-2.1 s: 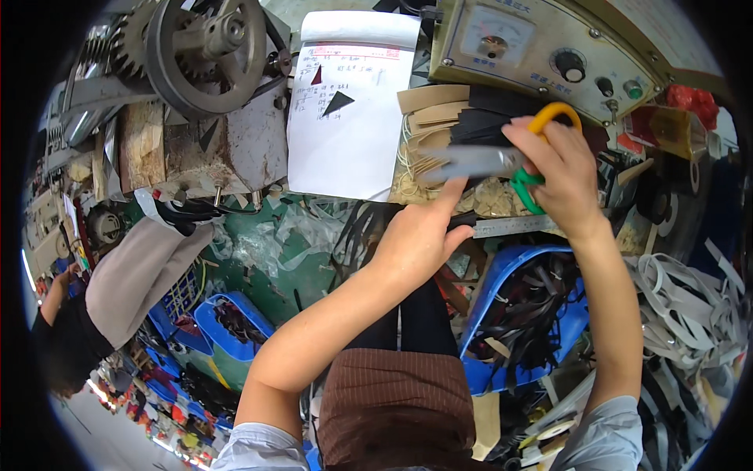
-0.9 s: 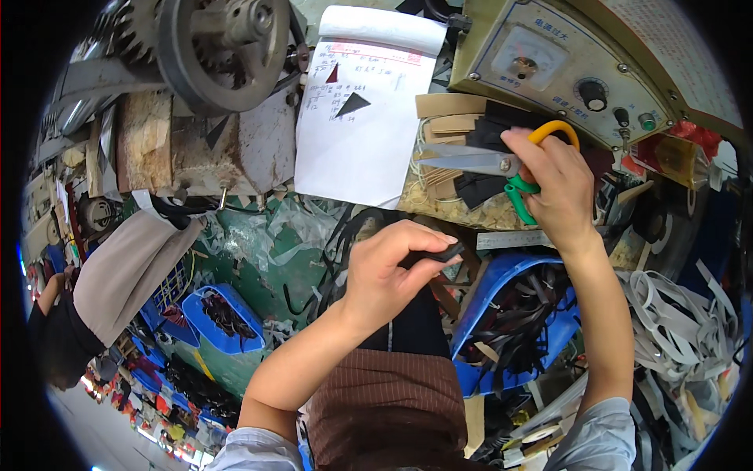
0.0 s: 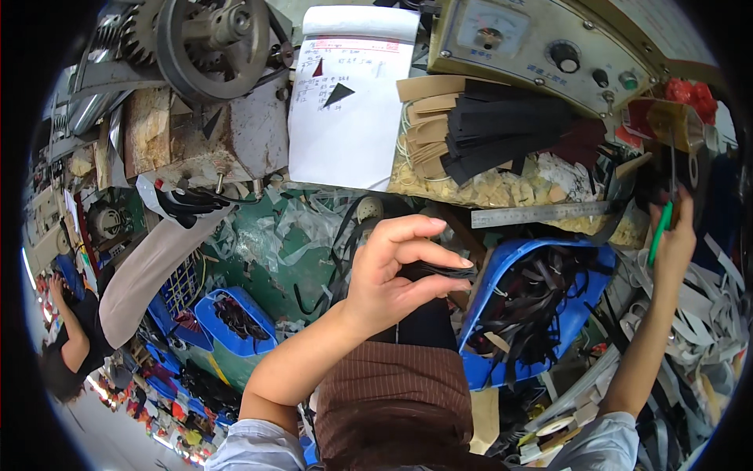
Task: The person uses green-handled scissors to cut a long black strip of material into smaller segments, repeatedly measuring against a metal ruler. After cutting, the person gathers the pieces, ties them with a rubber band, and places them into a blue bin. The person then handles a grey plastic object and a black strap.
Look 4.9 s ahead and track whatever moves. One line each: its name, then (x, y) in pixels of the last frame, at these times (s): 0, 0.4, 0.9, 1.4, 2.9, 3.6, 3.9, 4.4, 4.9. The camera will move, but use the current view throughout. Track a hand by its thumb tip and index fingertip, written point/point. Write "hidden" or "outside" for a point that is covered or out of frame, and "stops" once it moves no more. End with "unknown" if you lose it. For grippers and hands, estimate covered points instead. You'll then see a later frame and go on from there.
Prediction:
scissors with green and yellow handles: (671, 198) (563, 253) (551, 245) (546, 288) (572, 292) (478, 321) (491, 307) (516, 298) (551, 183)
bunch of long black strips: (438, 271) (477, 287) (489, 303) (487, 286) (475, 279) (432, 294) (432, 296) (480, 305) (496, 204)
left hand: (449, 281)/(433, 226) (484, 302)/(468, 208) (487, 328)/(491, 243) (493, 300)/(483, 238) (481, 294)/(480, 291) (442, 310)/(447, 306) (445, 308)/(448, 297) (487, 321)/(475, 245) (454, 218)/(444, 214)
right hand: (657, 208)/(676, 185) (519, 303)/(534, 235) (523, 303)/(517, 248) (509, 301)/(540, 249) (537, 333)/(552, 256) (461, 360)/(472, 307) (475, 335)/(489, 297) (504, 314)/(517, 278) (555, 197)/(555, 169)

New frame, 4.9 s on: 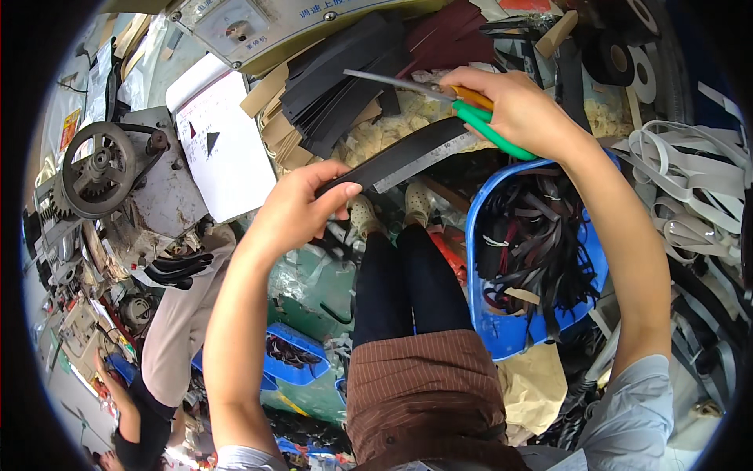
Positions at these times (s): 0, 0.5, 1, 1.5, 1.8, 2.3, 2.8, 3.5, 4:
scissors with green and yellow handles: (453, 101) (458, 102) (469, 92) (340, 154) (356, 153) (544, 23) (448, 100) (455, 102) (369, 141)
bunch of long black strips: (394, 157) (393, 155) (386, 154) (277, 141) (272, 161) (378, 204) (393, 154) (393, 151) (288, 140)
left hand: (354, 192)/(349, 193) (368, 185)/(358, 178) (361, 186)/(355, 180) (295, 130)/(305, 139) (290, 133)/(299, 143) (340, 291)/(358, 195) (363, 183)/(354, 177) (366, 182)/(353, 170) (304, 107)/(310, 116)
right hand: (467, 115)/(449, 84) (465, 114)/(449, 82) (479, 108)/(472, 62) (318, 199)/(339, 156) (351, 178)/(361, 169) (488, 154)/(447, 61) (464, 106)/(445, 83) (465, 111)/(453, 81) (352, 191)/(369, 159)

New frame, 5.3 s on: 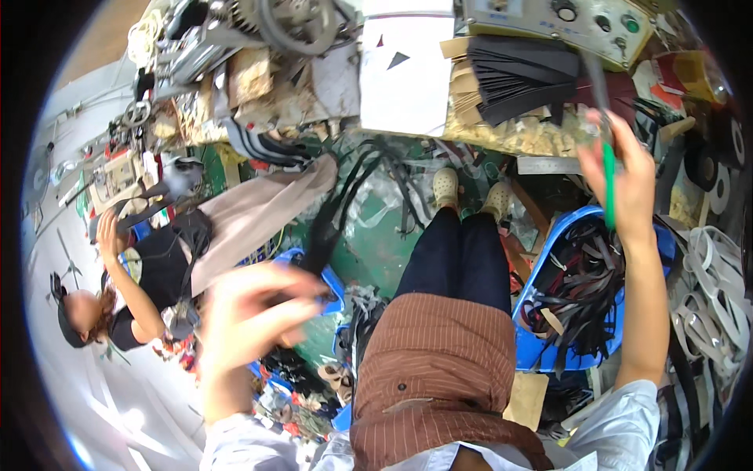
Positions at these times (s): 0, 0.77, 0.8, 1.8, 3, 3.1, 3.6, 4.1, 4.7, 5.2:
scissors with green and yellow handles: (606, 135) (584, 227) (582, 224) (627, 141) (612, 143) (610, 142) (613, 145) (613, 214) (596, 178) (655, 153)
bunch of long black strips: (320, 241) (554, 244) (552, 240) (564, 163) (555, 155) (552, 154) (558, 154) (580, 129) (554, 138) (604, 188)
left hand: (304, 319)/(301, 294) (555, 257)/(556, 179) (554, 257)/(554, 183) (526, 171)/(519, 165) (519, 166)/(510, 155) (519, 167)/(510, 155) (523, 167)/(515, 156) (601, 134)/(590, 138) (594, 132)/(586, 139) (595, 218)/(601, 110)
right hand: (580, 152)/(591, 108) (570, 251)/(578, 217) (569, 249)/(578, 214) (622, 168)/(621, 131) (610, 149)/(613, 129) (609, 150)/(612, 129) (612, 153)/(617, 129) (609, 232)/(596, 209) (583, 191)/(583, 191) (638, 201)/(630, 141)

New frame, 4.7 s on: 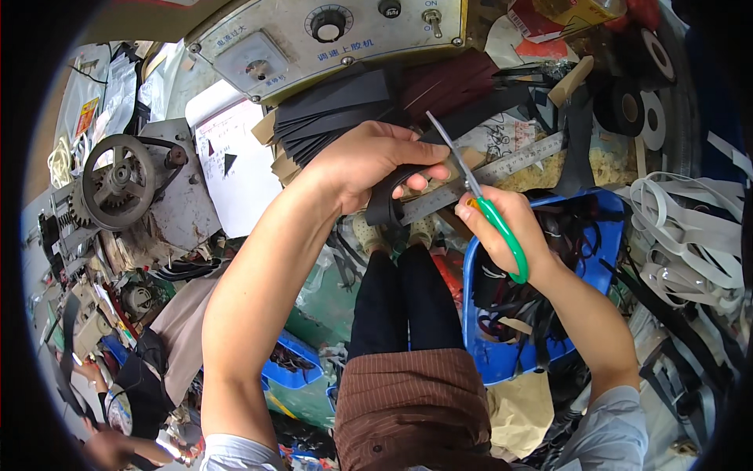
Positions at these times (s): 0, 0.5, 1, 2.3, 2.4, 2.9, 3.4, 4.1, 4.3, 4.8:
scissors with green and yellow handles: (476, 194) (511, 156) (474, 136) (524, 240) (507, 211) (480, 191) (530, 109) (478, 139) (479, 139) (537, 236)
bunch of long black strips: (394, 183) (445, 240) (417, 191) (425, 158) (430, 158) (389, 186) (428, 213) (421, 192) (420, 192) (418, 165)
left hand: (443, 150)/(439, 161) (454, 274)/(427, 126) (382, 221)/(374, 218) (452, 149)/(445, 156) (460, 149)/(454, 155) (441, 151)/(437, 158) (396, 284)/(405, 221) (392, 219)/(380, 209) (391, 219)/(380, 209) (458, 147)/(451, 155)
right hand: (462, 218)/(466, 215) (497, 242)/(463, 160) (486, 146)/(471, 118) (522, 259)/(507, 229) (493, 242)/(486, 212) (468, 207)/(470, 198) (512, 182)/(487, 124) (487, 150)/(469, 119) (487, 151)/(471, 120) (541, 253)/(526, 213)

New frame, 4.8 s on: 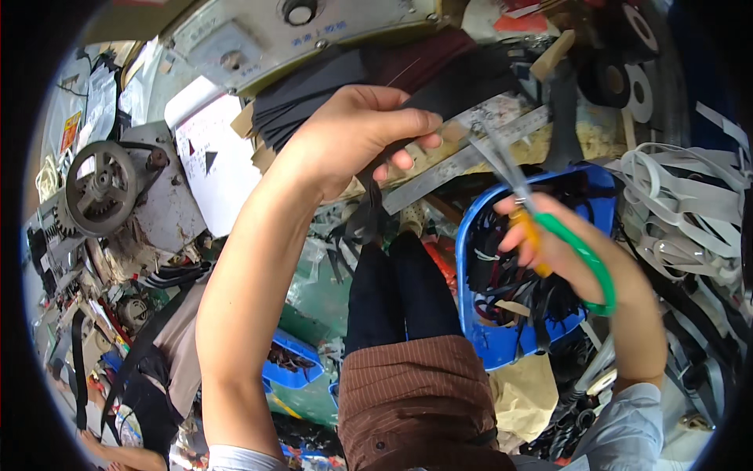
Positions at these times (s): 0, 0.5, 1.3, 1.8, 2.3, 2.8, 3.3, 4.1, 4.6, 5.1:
scissors with green and yellow handles: (528, 208) (472, 156) (457, 117) (462, 115) (466, 120) (512, 202) (472, 161) (455, 124) stops
bunch of long black strips: (398, 144) (374, 163) (402, 177) (402, 174) (403, 174) (401, 145) (377, 158) (405, 179) stops
left hand: (438, 121)/(432, 131) (440, 109)/(434, 121) (374, 215)/(365, 201) (374, 203)/(364, 196) (374, 201)/(363, 193) (452, 113)/(442, 124) (440, 115)/(431, 125) (376, 210)/(366, 208) (376, 205)/(366, 201) (376, 204)/(366, 199)
right hand: (534, 226)/(515, 187) (456, 176)/(464, 174) (477, 132)/(455, 102) (477, 132)/(457, 101) (463, 131)/(460, 106) (510, 230)/(492, 201) (459, 178)/(461, 174) (470, 130)/(453, 110) stops

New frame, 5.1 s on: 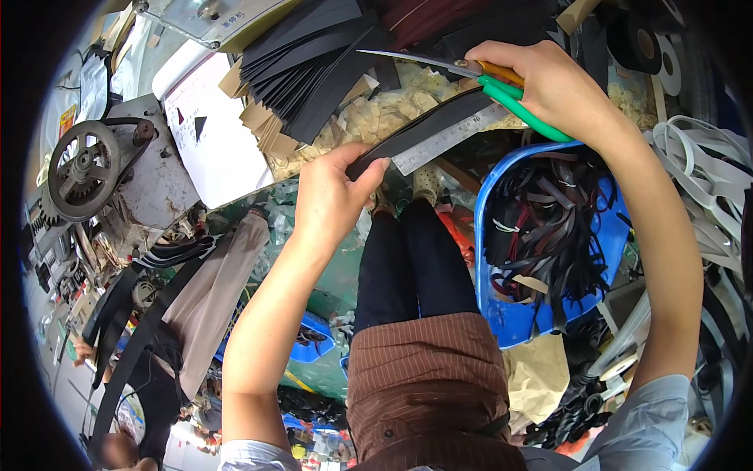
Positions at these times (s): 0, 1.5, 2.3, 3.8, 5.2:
scissors with green and yellow handles: (480, 73) (530, 74) (474, 63) (535, 114) (483, 62)
bunch of long black strips: (415, 133) (466, 153) (419, 127) (427, 91) (424, 126)
left hand: (386, 164)/(374, 160) (482, 192)/(424, 61) (386, 164)/(377, 164) (492, 47)/(484, 66) (390, 163)/(380, 161)
right hand: (489, 83)/(471, 57) (521, 150)/(485, 68) (498, 81)/(473, 51) (532, 156)/(511, 119) (497, 80)/(480, 51)

